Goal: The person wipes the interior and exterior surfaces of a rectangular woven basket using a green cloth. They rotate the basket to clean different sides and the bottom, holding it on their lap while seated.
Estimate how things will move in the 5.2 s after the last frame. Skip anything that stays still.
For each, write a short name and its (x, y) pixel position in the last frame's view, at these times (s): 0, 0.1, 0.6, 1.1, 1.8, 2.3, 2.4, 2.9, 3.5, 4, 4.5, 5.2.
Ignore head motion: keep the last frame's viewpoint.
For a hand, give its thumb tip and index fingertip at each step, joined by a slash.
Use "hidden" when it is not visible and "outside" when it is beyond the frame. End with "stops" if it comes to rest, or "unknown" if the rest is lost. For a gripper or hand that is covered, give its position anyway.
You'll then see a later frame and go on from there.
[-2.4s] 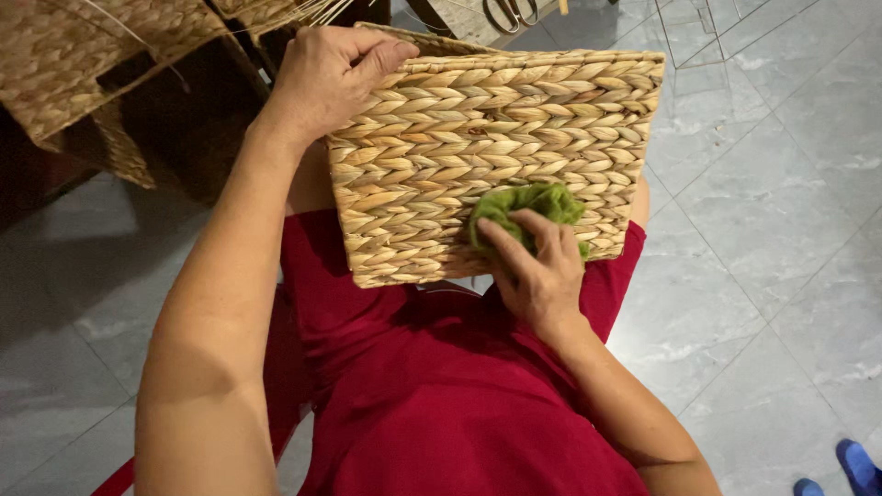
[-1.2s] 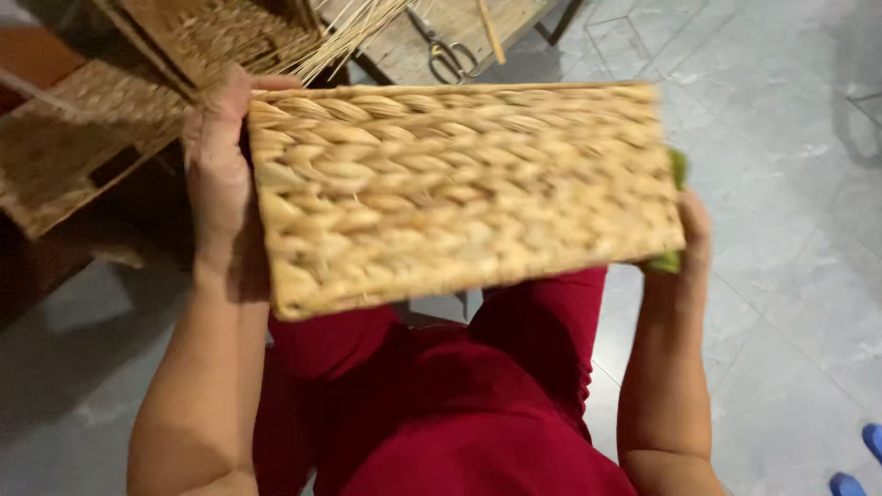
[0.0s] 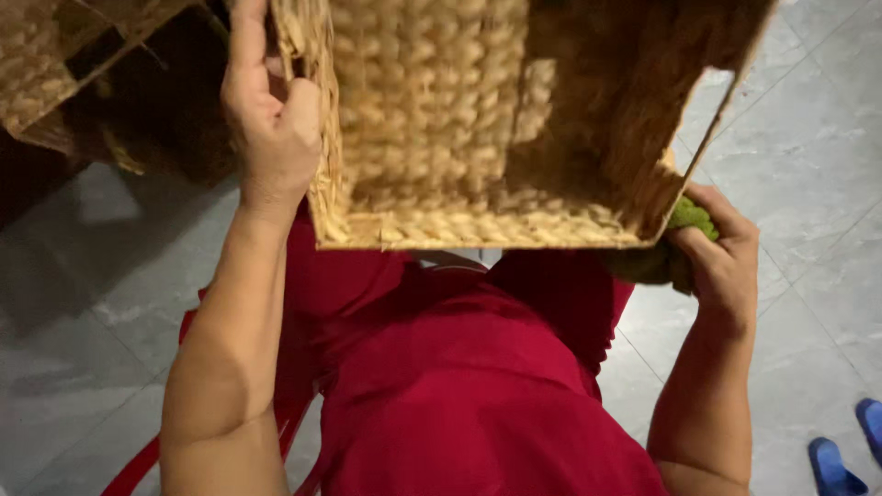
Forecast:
rectangular woven basket: (503, 117) (505, 115) (501, 135) (499, 131) (518, 130) (519, 128) (523, 128) (517, 129) (515, 131) stops
green cloth: (673, 241) (660, 234) (657, 200) (430, 184) (508, 167) (454, 150) (488, 154) (482, 164) (473, 156) (419, 178) (451, 196) (553, 177)
left hand: (301, 81)/outside (299, 109)/(256, 20) (323, 150)/(287, 81) (318, 141)/(281, 68) (414, 72)/(462, 39) (433, 70)/(453, 47) (430, 68)/(455, 41) (435, 59)/(452, 32) (434, 67)/(459, 37) (412, 65)/(449, 42) (407, 70)/(444, 50) (405, 69)/(436, 56)
right hand: (681, 239)/(672, 195) (670, 226)/(662, 190) (657, 214)/(681, 181) (427, 237)/(409, 198) (508, 199)/(497, 174) (460, 186)/(437, 161) (491, 188)/(474, 163) (488, 202)/(472, 164) (461, 188)/(451, 153) (414, 221)/(390, 203) (448, 213)/(433, 189) (544, 206)/(541, 184)

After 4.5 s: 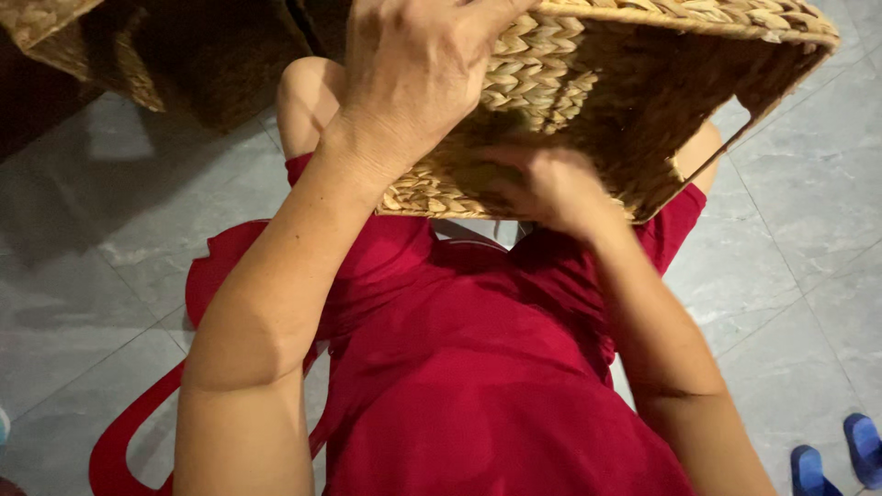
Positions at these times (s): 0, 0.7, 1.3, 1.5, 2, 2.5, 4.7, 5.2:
rectangular woven basket: (586, 99) (586, 101) (576, 101) (572, 100) (561, 89) (561, 92) hidden (579, 88)
green cloth: (493, 168) (600, 157) (596, 129) (584, 121) (475, 121) (521, 132) (532, 162) (509, 141)
left hand: (478, 16)/outside (475, 15)/(516, 1) (454, 13)/outside (458, 11)/outside (452, 10)/outside (457, 1)/outside unknown
right hand: (488, 187)/(474, 159) (588, 188)/(586, 164) (582, 151)/(582, 147) (561, 149)/(565, 144) (423, 150)/(432, 143) (502, 177)/(482, 144) (527, 212)/(513, 180) (507, 187)/(494, 147)

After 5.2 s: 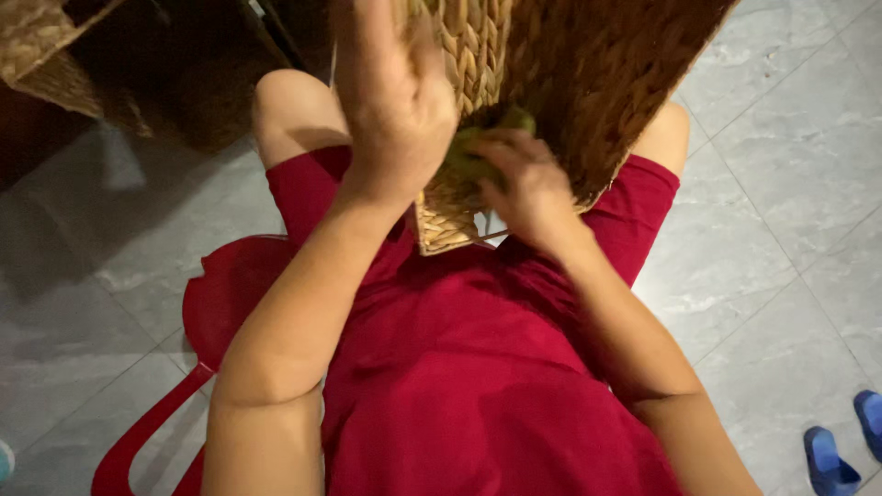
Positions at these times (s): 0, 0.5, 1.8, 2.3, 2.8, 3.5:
rectangular woven basket: (537, 90) (532, 87) (509, 97) (516, 89) (527, 76) (524, 82)
green cloth: (485, 145) (534, 139) (526, 144) (494, 146) (490, 137) (515, 139)
left hand: (415, 27)/outside outside (419, 76)/outside (425, 68)/outside (433, 70)/outside (433, 74)/outside
right hand: (486, 189)/(471, 151) (536, 172)/(518, 144) (533, 186)/(511, 163) (509, 195)/(482, 166) (493, 178)/(472, 148) (508, 180)/(493, 156)

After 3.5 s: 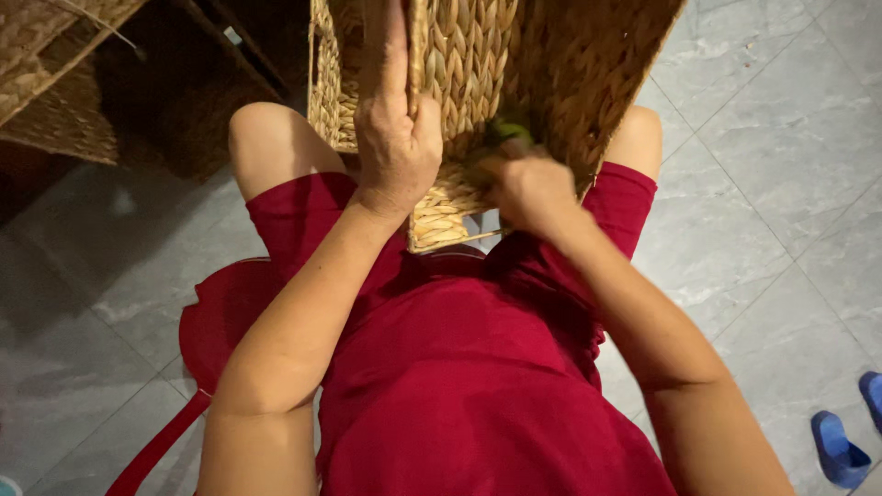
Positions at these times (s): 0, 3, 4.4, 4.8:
rectangular woven basket: (493, 96) hidden hidden (486, 119)
green cloth: (496, 149) (509, 155) (545, 155) (458, 158)
right hand: (492, 189)/(476, 166) (537, 161)/(521, 136) (540, 179)/(534, 158) (459, 209)/(449, 184)

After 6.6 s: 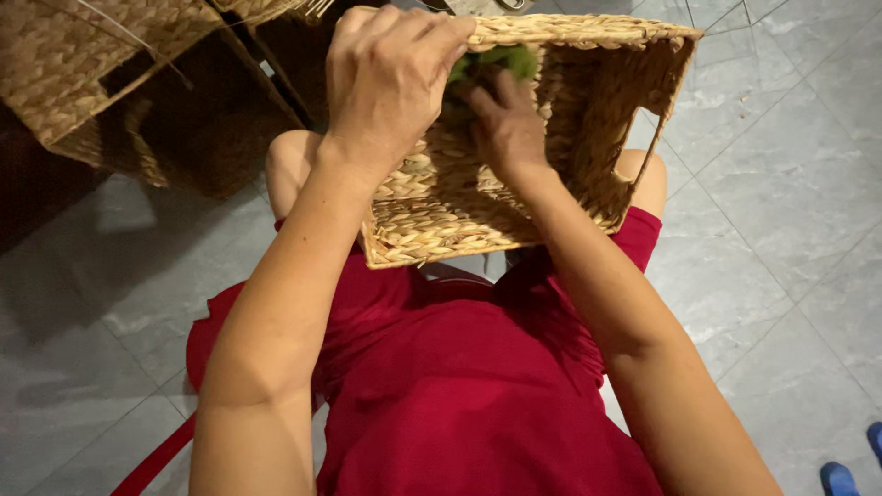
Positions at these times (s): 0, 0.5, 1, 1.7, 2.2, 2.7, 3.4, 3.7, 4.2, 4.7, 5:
green cloth: (489, 72) (540, 73) (474, 89) (452, 134) (556, 132) (517, 97) (513, 137) (472, 83) (524, 133) (493, 111) (538, 150)
left hand: (454, 43)/(462, 26) (447, 40)/(460, 27) (451, 40)/(466, 24) (445, 40)/(462, 25) (442, 45)/(465, 31) (444, 44)/(463, 24) (437, 46)/(458, 22) (441, 47)/(458, 23) (437, 41)/(460, 21) (433, 47)/(459, 23) (437, 50)/(459, 26)
right hand: (478, 121)/(468, 85) (512, 112)/(522, 67) (481, 158)/(454, 129) (432, 196)/(414, 170) (531, 178)/(532, 146) (498, 116)/(519, 50) (508, 138)/(522, 89) (407, 149)/(410, 95) (534, 133)/(541, 83) (476, 179)/(463, 142) (536, 165)/(525, 130)

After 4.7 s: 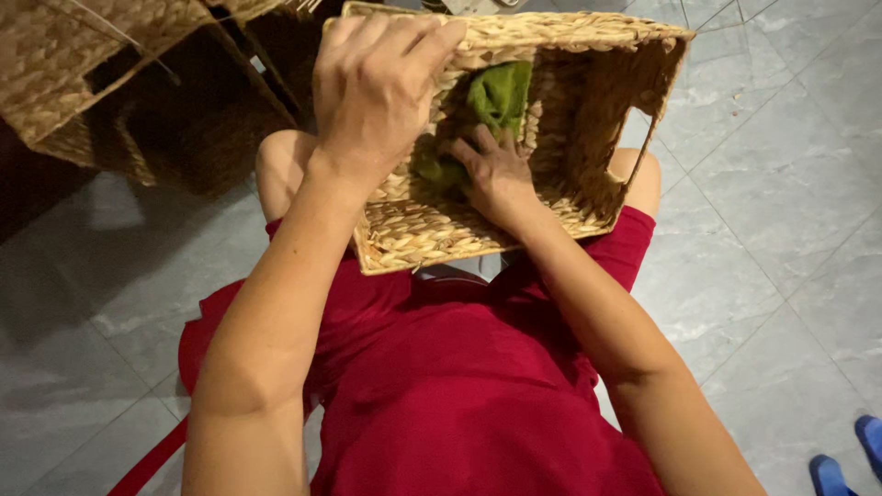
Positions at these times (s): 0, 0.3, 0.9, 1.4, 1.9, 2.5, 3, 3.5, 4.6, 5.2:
green cloth: (485, 113) (530, 151) (452, 126) (521, 146) (517, 82) (542, 119) (462, 96) (492, 136) (542, 145) (532, 167)
left hand: (426, 51)/(451, 28) (429, 55)/(451, 30) (426, 56)/(449, 29) (433, 53)/(454, 27) (427, 54)/(453, 25) (423, 55)/(455, 24) (423, 54)/(447, 26) (414, 54)/(442, 26) (423, 58)/(443, 33) (402, 169)/(340, 117)
right hand: (469, 181)/(455, 144) (529, 166)/(517, 131) (424, 182)/(389, 147) (514, 150)/(516, 112) (497, 112)/(509, 42) (526, 150)/(536, 106) (415, 155)/(417, 112) (497, 154)/(487, 112) (545, 169)/(551, 129) (546, 186)/(550, 152)

